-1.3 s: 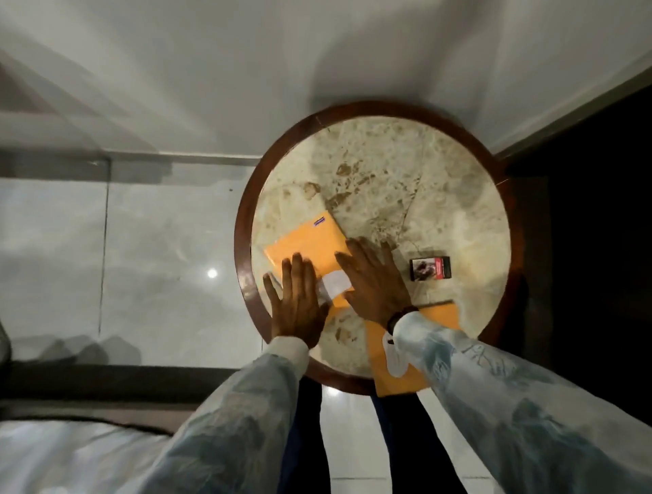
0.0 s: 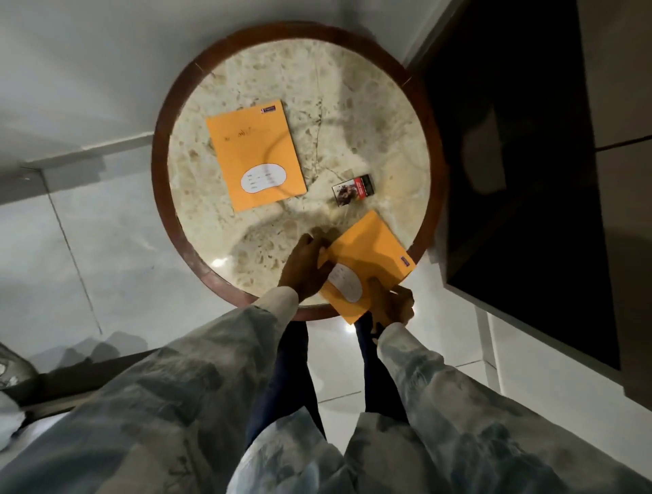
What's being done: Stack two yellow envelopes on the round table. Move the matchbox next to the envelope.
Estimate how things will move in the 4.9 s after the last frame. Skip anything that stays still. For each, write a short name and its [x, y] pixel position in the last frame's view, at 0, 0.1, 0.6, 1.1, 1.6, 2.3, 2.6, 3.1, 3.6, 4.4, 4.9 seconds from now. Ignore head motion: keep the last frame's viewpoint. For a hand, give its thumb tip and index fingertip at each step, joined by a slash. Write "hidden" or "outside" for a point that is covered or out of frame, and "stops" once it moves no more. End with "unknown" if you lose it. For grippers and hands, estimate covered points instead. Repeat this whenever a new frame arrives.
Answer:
yellow envelope with white label: [256, 155] [256, 155] [260, 149] [264, 143] [268, 127] hidden hidden hidden hidden hidden hidden
yellow envelope with white label: [362, 266] [354, 242] [253, 157] [258, 151] [270, 146] [260, 164] stops
small red and black matchbox: [354, 189] [354, 189] [354, 189] [354, 189] [354, 189] [354, 189] [354, 189] [354, 189] [346, 184] [341, 164] [339, 147]
left hand: [331, 262]/[327, 247] [317, 248]/[311, 234] [240, 186]/[219, 176] [236, 163]/[223, 151] [246, 153]/[228, 134] [252, 180]/[229, 173] [253, 180]/[231, 173] [263, 159]/[235, 133] [280, 167]/[257, 137] stops

